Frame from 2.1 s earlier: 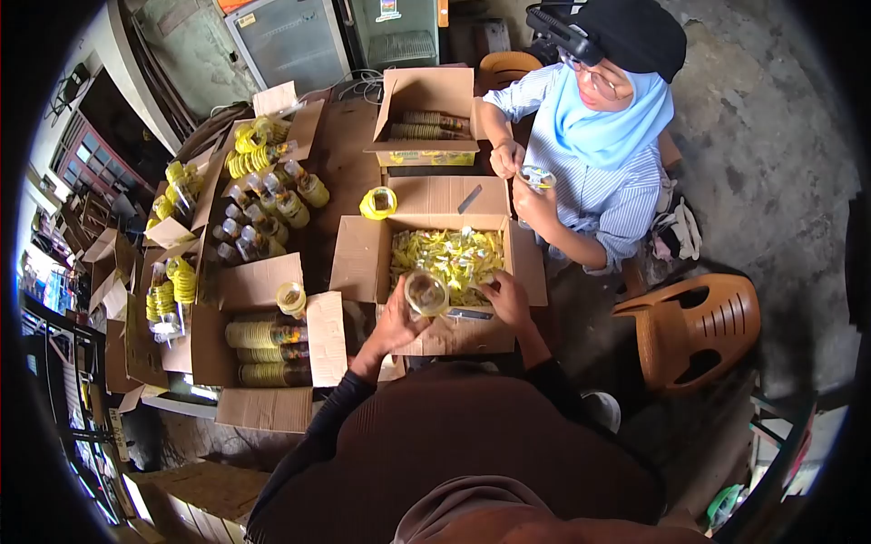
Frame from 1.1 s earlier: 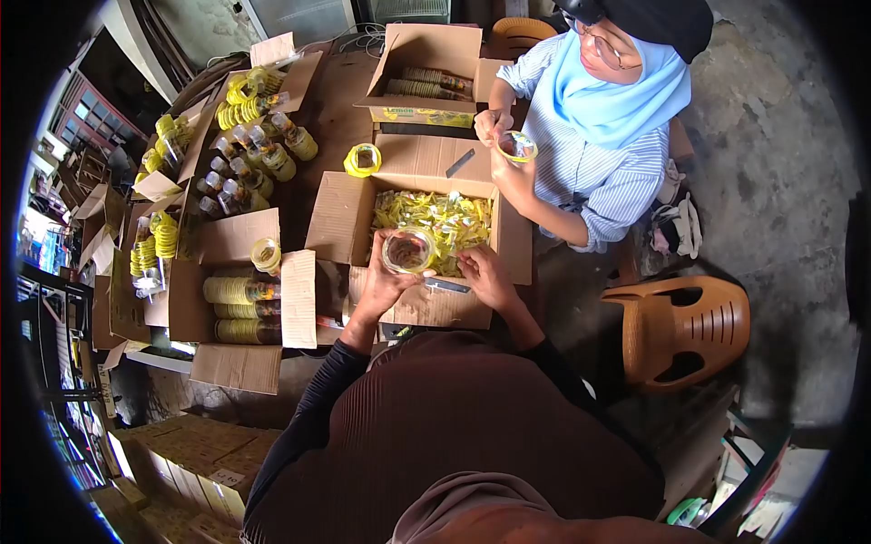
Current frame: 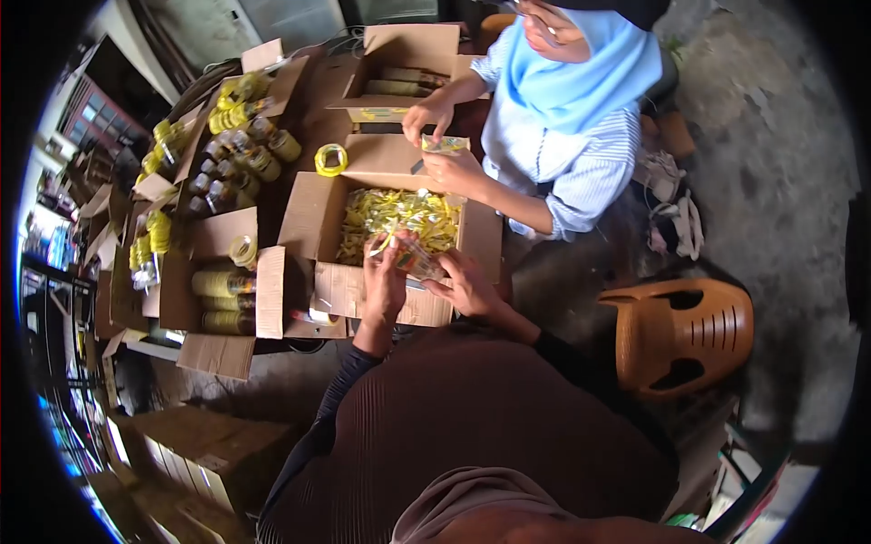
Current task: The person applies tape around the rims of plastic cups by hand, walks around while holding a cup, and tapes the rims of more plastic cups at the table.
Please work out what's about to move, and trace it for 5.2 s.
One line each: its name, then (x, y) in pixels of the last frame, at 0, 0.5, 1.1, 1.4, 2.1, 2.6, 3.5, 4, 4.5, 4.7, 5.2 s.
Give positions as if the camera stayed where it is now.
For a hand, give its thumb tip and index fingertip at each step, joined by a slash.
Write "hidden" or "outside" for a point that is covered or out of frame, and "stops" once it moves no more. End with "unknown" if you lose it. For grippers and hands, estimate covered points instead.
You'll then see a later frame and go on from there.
clear plastic cup with yellow rim: (412, 257) (432, 267) (562, 399) (550, 422) hidden hidden (336, 358) (326, 340) (337, 318) (348, 317) (366, 304)
left hand: (391, 240)/(385, 228) (440, 264)/(417, 250) (451, 311)/(446, 282) (407, 331)/(407, 315) (349, 371)/(359, 354) (333, 370)/(333, 356) (327, 366)/(330, 345) (344, 355)/(322, 328) (359, 324)/(331, 305) (371, 323)/(341, 304) (389, 310)/(356, 291)
right hand: (424, 283)/(433, 259) (447, 296)/(448, 269) (558, 403)/(566, 404) (539, 426)/(545, 427) (587, 350)/(597, 349) (529, 409)/(541, 403) (358, 390)/(362, 359) (417, 292)/(417, 280) (421, 262)/(423, 260) (426, 267)/(429, 265) (431, 282)/(432, 278)

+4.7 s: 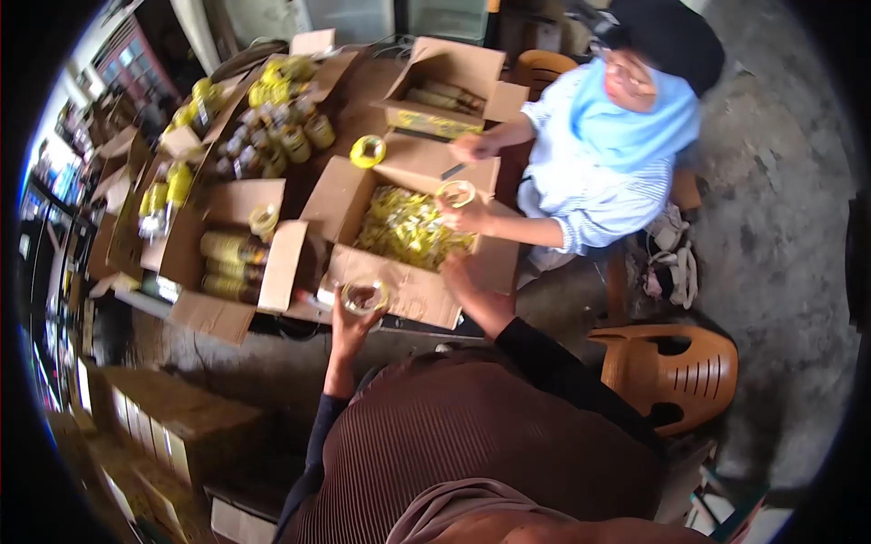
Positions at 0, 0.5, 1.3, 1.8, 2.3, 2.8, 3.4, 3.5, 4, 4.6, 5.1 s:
clear plastic cup with yellow rim: (363, 296) (385, 286) (361, 246) (364, 250) (375, 254) (394, 255) (406, 259) (404, 259) (405, 263) (386, 261) (378, 247)
gray cutter blade: (429, 276) (437, 275) (395, 255) (391, 258) (406, 257) (421, 248) hidden hidden hidden hidden (400, 242)
left hand: (385, 306)/(359, 283) (406, 296)/(378, 272) (384, 264)/(364, 237) (386, 266)/(370, 244) (394, 266)/(381, 244) (407, 270)/(385, 240) (420, 273)/(410, 250) (420, 272)/(409, 249) (421, 271)/(410, 251) (397, 277)/(390, 247) (386, 265)/(369, 232)
right hand: (441, 267)/(443, 266) (450, 278)/(451, 274) (406, 270)/(405, 260) (396, 270)/(396, 259) (416, 268)/(417, 260) (443, 265)/(439, 254) (451, 257)/(453, 252) (451, 260)/(455, 258) (432, 260)/(435, 255) (416, 253)/(418, 249) (417, 253)/(415, 244)

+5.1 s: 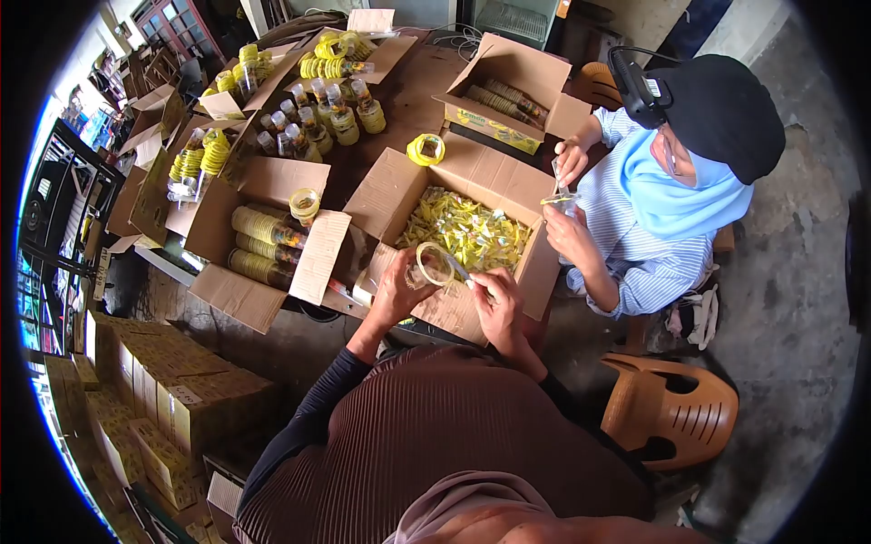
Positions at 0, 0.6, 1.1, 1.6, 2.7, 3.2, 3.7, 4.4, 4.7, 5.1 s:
clear plastic cup with yellow rim: (431, 265) (447, 272) (451, 277) (428, 275) (430, 276) (447, 288) (436, 291) (428, 283) (343, 242) (288, 184)
gray cutter blade: (459, 268) (464, 289) (459, 285) (453, 283) (465, 269) (465, 291) (465, 295) (471, 297) stops
left hand: (437, 285)/(424, 248) (441, 282)/(434, 250) (445, 288)/(437, 256) (433, 294)/(403, 251) (443, 295)/(436, 264) (459, 308)/(447, 269) (440, 285)/(436, 264) (411, 278)/(403, 246) (347, 250)/(334, 222) (296, 193)/(284, 163)
right hand: (473, 281)/(473, 273) (485, 307)/(483, 296) (481, 301)/(480, 293) (468, 295)/(469, 285) (471, 281)/(474, 276) (476, 292)/(477, 289) (475, 291)/(479, 283) (444, 305)/(445, 288) (401, 292)/(407, 265) (396, 303)/(403, 284)

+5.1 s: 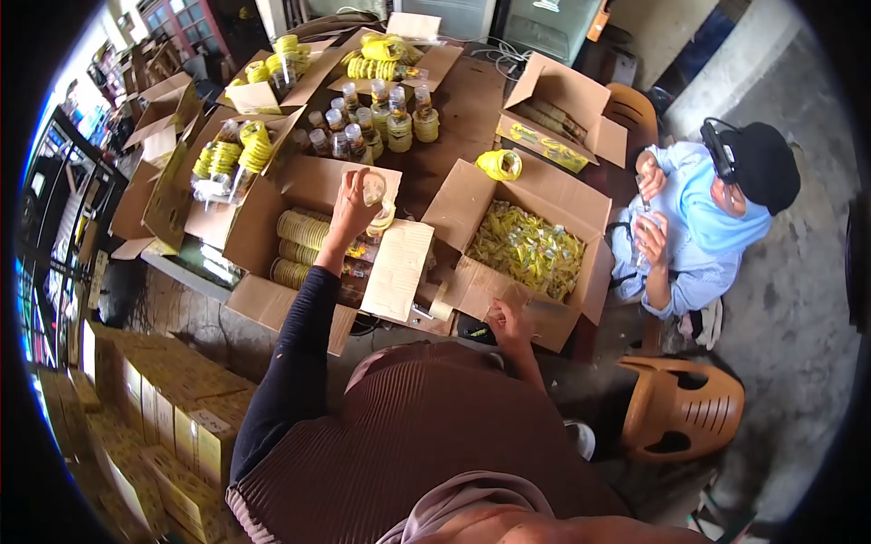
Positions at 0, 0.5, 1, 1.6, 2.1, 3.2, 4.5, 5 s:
stack of printed plastic cups: (381, 218) (367, 213) (434, 287) (473, 333) (460, 324) (445, 307) stops
left hand: (379, 199)/(369, 165) (373, 217)/(367, 177) (431, 310)/(443, 260) (462, 343)/(481, 309) (457, 337)/(465, 297) (451, 331)/(438, 268) (435, 305)/(430, 275) (425, 320)/(439, 273)
right hand: (487, 315)/(493, 297) (474, 343)/(481, 327) (478, 331)/(485, 316) (464, 339)/(485, 311) (454, 339)/(481, 304) (435, 331)/(473, 288) (434, 343)/(464, 295) (445, 328)/(455, 304)

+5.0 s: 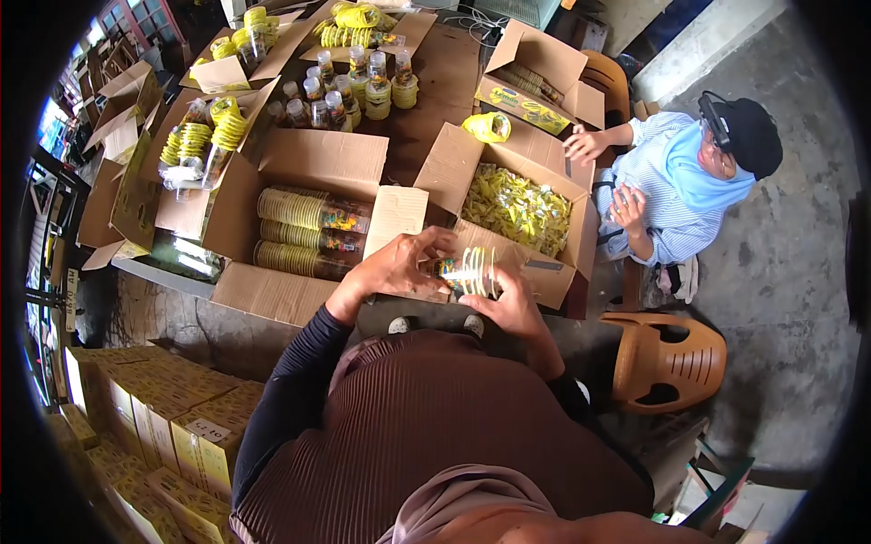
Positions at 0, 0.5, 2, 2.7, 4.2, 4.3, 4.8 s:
stack of printed plastic cups: (463, 271) (456, 258) (449, 251) (384, 191) (388, 176) stops
left hand: (443, 285)/(452, 235) (430, 264)/(435, 233) (442, 248)/(444, 211) (414, 214)/(411, 177) (497, 143)/(507, 107) stops
right hand: (465, 292)/(472, 266) (492, 267)/(484, 256) (493, 284)/(494, 272) (480, 285)/(477, 274) (586, 309)/(586, 300) (597, 322)/(599, 314) (590, 332)/(592, 325)

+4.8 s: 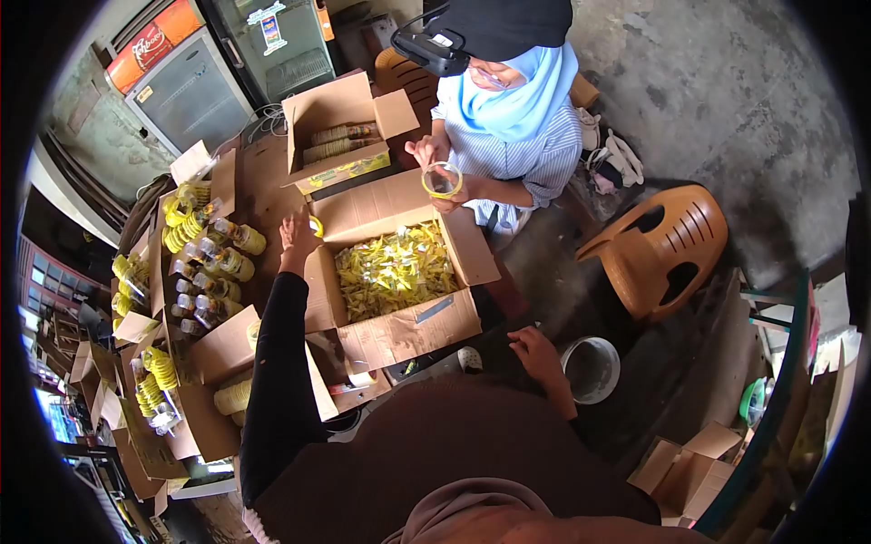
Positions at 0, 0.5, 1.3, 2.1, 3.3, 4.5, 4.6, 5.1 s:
clear plastic cup with yellow rim: (313, 227) (352, 266) (423, 306) (440, 312) (450, 334) (396, 311) (404, 312) (430, 334)
left hand: (318, 240)/(305, 205) (365, 278)/(350, 241) (435, 328)/(387, 281) (457, 333)/(419, 300) (458, 349)/(451, 313) (411, 330)/(383, 298) (416, 333)/(396, 301) (434, 355)/(431, 331)
right hand: (512, 343)/(511, 333) (463, 329)/(459, 320) (421, 294)/(426, 287) (437, 303)/(437, 295) (500, 276)/(501, 279) (404, 285)/(412, 281) (404, 301)/(414, 295) (428, 320)/(436, 319)

